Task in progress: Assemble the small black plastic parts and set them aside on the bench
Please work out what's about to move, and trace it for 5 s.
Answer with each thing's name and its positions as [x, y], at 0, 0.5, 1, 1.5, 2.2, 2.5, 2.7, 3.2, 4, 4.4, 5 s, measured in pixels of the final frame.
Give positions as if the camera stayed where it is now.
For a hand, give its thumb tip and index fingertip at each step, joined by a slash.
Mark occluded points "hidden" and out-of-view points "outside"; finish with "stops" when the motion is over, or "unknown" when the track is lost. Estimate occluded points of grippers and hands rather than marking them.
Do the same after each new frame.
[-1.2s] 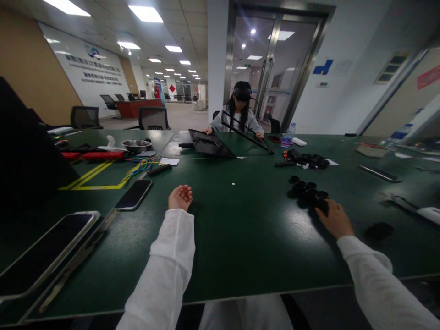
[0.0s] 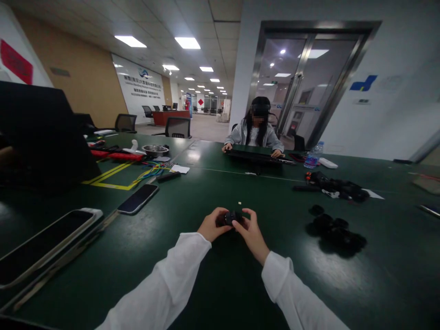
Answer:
black plastic connector body: [236, 218] [246, 222] [252, 228] [250, 231] [250, 229] [251, 231] [251, 230] [251, 229] [251, 229] [251, 232] [251, 233]
round black plastic cap: [226, 218] [236, 221] [244, 227] [242, 230] [242, 228] [243, 228] [242, 228] stops
left hand: [230, 228]/[229, 213] [242, 232]/[242, 216] [243, 236]/[248, 221] [244, 240]/[248, 226] [243, 238]/[242, 227] [244, 230]/[237, 239] [245, 238]/[239, 234] [245, 236]/[242, 224] [242, 239]/[244, 222] [247, 240]/[240, 232] [241, 232]/[238, 237]
right hand: [235, 222]/[241, 211] [255, 231]/[252, 218] [257, 237]/[254, 223] [257, 237]/[254, 225] [258, 237]/[255, 224] [257, 239]/[254, 227] [256, 238]/[254, 226] [257, 238]/[255, 225] [257, 238]/[255, 226] [258, 241]/[255, 228] [258, 241]/[255, 229]

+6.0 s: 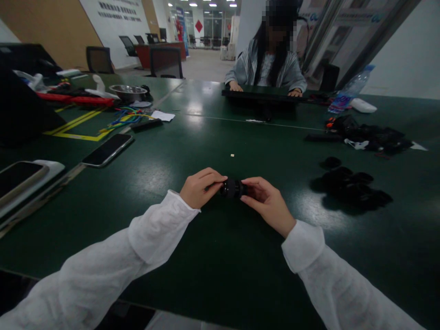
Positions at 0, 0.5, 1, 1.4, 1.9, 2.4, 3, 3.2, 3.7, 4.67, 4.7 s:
left hand: [222, 182]/[227, 180] [221, 183]/[223, 183] [220, 183]/[220, 188] [220, 182]/[219, 183] [222, 195]/[237, 178] [226, 191]/[231, 176] [228, 197]/[229, 177] [229, 194]/[222, 186] [225, 194]/[231, 179] stops

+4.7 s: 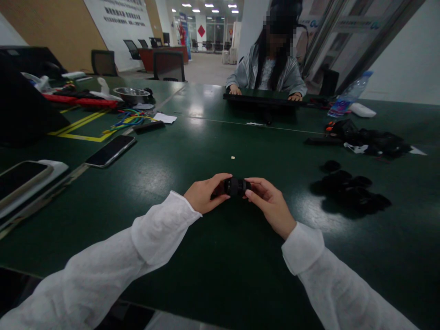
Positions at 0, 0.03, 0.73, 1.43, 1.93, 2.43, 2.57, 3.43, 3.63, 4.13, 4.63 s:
left hand: [226, 197]/[231, 178] [226, 198]/[230, 178] [227, 194]/[220, 198] [228, 200]/[230, 178] [226, 200]/[233, 179] [226, 186]/[222, 195] [227, 190]/[222, 193] [228, 194]/[232, 177] [227, 201]/[233, 177] [229, 195]/[225, 187] [229, 199]/[231, 180]

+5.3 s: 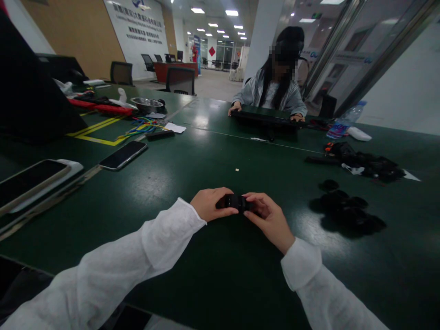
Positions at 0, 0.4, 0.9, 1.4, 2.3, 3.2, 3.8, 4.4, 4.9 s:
left hand: [236, 212]/[233, 195] [233, 213]/[239, 189] [235, 211]/[226, 203] [233, 205]/[229, 198] [231, 207]/[237, 185] [232, 212]/[238, 190] [235, 207]/[224, 205] [234, 208]/[233, 195] [235, 210]/[238, 193]
right hand: [247, 212]/[248, 202] [249, 209]/[251, 198] [245, 215]/[246, 204] [248, 210]/[250, 200] [252, 204]/[253, 195] [250, 205]/[251, 197] [248, 209]/[250, 197] [251, 207]/[250, 196] [251, 204]/[251, 196]

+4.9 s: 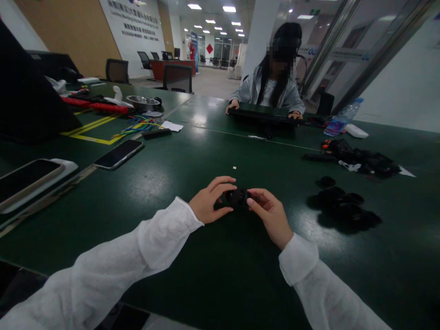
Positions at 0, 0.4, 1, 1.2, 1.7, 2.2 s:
black plastic connector body: [241, 198] [241, 197] [243, 194] [268, 185] hidden hidden
round black plastic cap: [230, 198] [230, 195] [219, 189] [207, 174] [196, 161] [214, 171]
left hand: [232, 207]/[235, 190] [231, 206]/[235, 187] [225, 190]/[221, 191] [213, 174]/[209, 174] [203, 167]/[194, 157] [215, 178]/[214, 166]
right hand: [248, 201]/[248, 193] [248, 201]/[248, 193] [254, 200]/[255, 189] [277, 187]/[278, 179] unknown

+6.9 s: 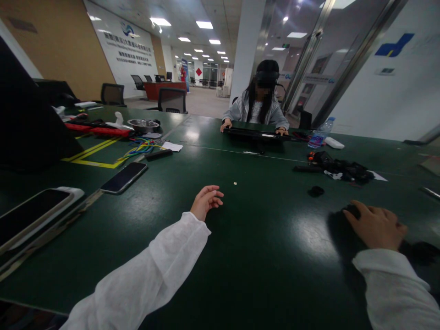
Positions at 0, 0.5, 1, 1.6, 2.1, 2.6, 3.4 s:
pile of black plastic parts: [357, 231] [358, 231] [373, 235] stops
black plastic connector assembly: [351, 212] [350, 212] [304, 211] [233, 208] [234, 206] stops
left hand: [216, 192]/[219, 188] [216, 191]/[218, 189] [217, 192]/[219, 189] [235, 219]/[238, 198] [234, 211]/[232, 201] [232, 212]/[237, 196] [233, 209]/[232, 198]

